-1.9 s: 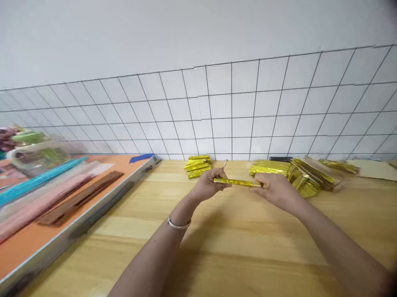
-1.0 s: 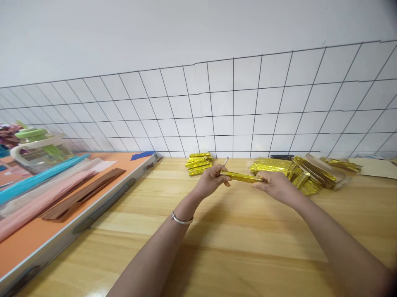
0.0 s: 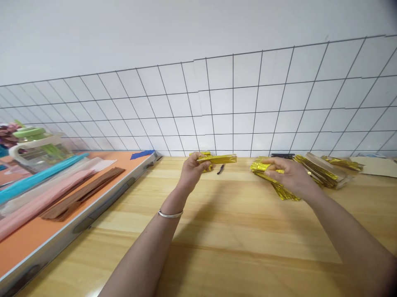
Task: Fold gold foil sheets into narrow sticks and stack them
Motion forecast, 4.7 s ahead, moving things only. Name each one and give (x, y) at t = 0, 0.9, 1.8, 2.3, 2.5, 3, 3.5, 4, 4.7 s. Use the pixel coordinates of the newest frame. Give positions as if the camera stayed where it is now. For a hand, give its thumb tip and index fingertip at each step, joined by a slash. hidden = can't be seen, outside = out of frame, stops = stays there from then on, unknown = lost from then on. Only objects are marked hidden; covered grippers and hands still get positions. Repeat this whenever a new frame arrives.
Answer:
gold foil sheet: (218, 159) (240, 170) (241, 167) (241, 169) (241, 173) (245, 217) (244, 223) stops
left hand: (212, 163)/(206, 159) (227, 170)/(220, 168) (224, 163)/(227, 160) (227, 165)/(227, 162) (230, 170)/(229, 170) (236, 212)/(234, 217) (230, 213)/(229, 207) (226, 229)/(233, 226) (225, 223)/(227, 223)
right hand: (268, 172)/(262, 164) (256, 176)/(255, 177) (258, 174)/(252, 167) (256, 176)/(252, 162) (261, 179)/(254, 169) (270, 226)/(263, 222) (268, 237)/(260, 234) (266, 234)/(261, 235) (263, 229)/(264, 234)

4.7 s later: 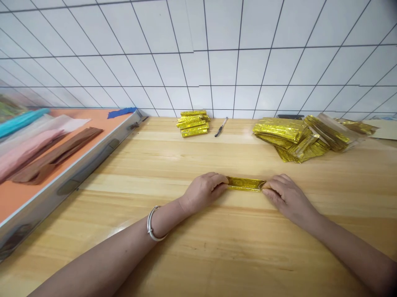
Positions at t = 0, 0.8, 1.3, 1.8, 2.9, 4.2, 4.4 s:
left hand: (226, 185)/(228, 185) (225, 184)/(225, 187) (230, 195)/(232, 194) (236, 217)/(241, 198) (238, 211)/(249, 195) (263, 218)/(264, 196) (266, 220)/(263, 198)

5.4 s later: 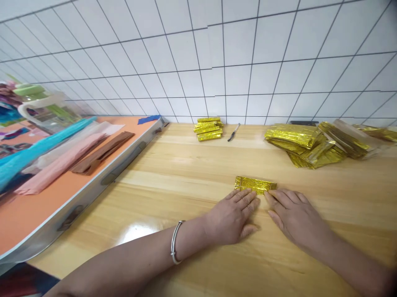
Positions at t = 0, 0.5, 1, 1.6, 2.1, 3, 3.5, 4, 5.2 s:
left hand: (259, 230)/(260, 202) (237, 201)/(245, 195) (232, 200)/(243, 195) (251, 196)/(244, 190) (252, 180)/(253, 182) (235, 200)/(243, 184) (230, 195)/(238, 180) (234, 191)/(238, 189) (236, 192)/(239, 186)
right hand: (271, 210)/(266, 195) (268, 209)/(262, 194) (281, 212)/(274, 196) (264, 199)/(255, 196) (270, 175)/(263, 175) (271, 181)/(261, 175) (273, 193)/(265, 186) (272, 188)/(270, 191) (270, 187)/(271, 191)

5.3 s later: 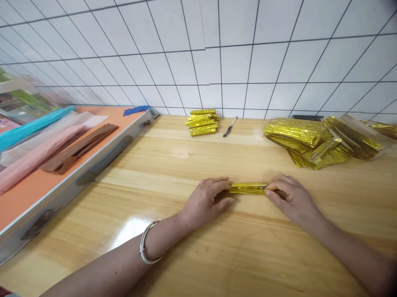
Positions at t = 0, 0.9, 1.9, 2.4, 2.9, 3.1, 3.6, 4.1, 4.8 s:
left hand: (231, 199)/(235, 188) (228, 192)/(229, 194) (229, 192)/(235, 184) (229, 193)/(232, 190) (230, 192)/(235, 190) (230, 191)/(233, 191) (229, 191)/(238, 187) (229, 196)/(239, 188) (234, 202)/(242, 195)
right hand: (269, 191)/(270, 196) (268, 190)/(270, 194) (267, 191)/(259, 186) (268, 191)/(264, 190) (268, 191)/(261, 185) (267, 191)/(261, 187) (267, 190)/(260, 184) (267, 190)/(259, 186) (267, 192)/(260, 190)

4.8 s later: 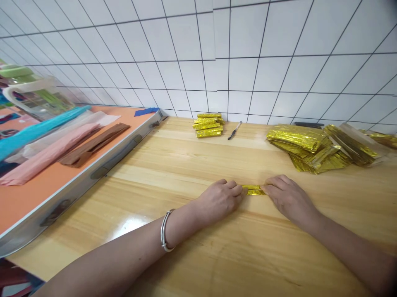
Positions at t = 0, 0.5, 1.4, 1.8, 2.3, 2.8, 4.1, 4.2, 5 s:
gold foil sheet: (252, 190) (254, 190) (247, 190) (248, 189) (245, 188) (247, 188) (250, 190) (250, 189) (261, 198)
left hand: (238, 201)/(245, 194) (242, 201)/(246, 196) (232, 199)/(238, 196) (230, 194)/(234, 193) (230, 185)/(231, 187) (232, 188)/(230, 187) (230, 190)/(234, 188) (230, 188)/(234, 188) (253, 205)/(255, 217)
right hand: (269, 193)/(262, 191) (267, 198)/(259, 188) (267, 201)/(257, 194) (269, 195)/(258, 191) (262, 187)/(266, 192) (263, 189)/(265, 188) (271, 195)/(263, 190) stops

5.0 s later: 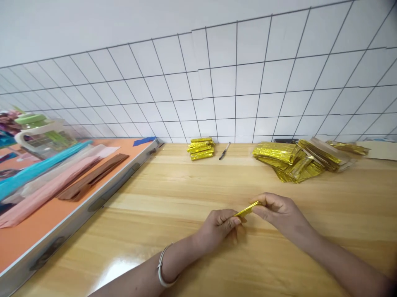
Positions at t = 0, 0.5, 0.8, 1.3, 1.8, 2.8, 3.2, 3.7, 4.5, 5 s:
gold foil sheet: (247, 210) (252, 218) (247, 204) (240, 201) (243, 214) (241, 213) (242, 221) (240, 216) (242, 212) (241, 212)
left hand: (240, 217)/(245, 229) (247, 228)/(255, 237) (235, 209)/(234, 213) (221, 203)/(223, 209) (231, 218)/(235, 220) (221, 210)/(225, 215) (234, 223)/(233, 226) (221, 220)/(224, 222) (219, 217)/(222, 216) (219, 214)/(221, 217)
right hand: (254, 208)/(250, 206) (261, 207)/(257, 218) (263, 197)/(259, 206) (261, 200)/(263, 206) (248, 214)/(250, 218) (253, 216)/(260, 225) (248, 222)/(255, 233) (253, 220)/(260, 229) (260, 215)/(263, 222) (258, 214)/(260, 218)

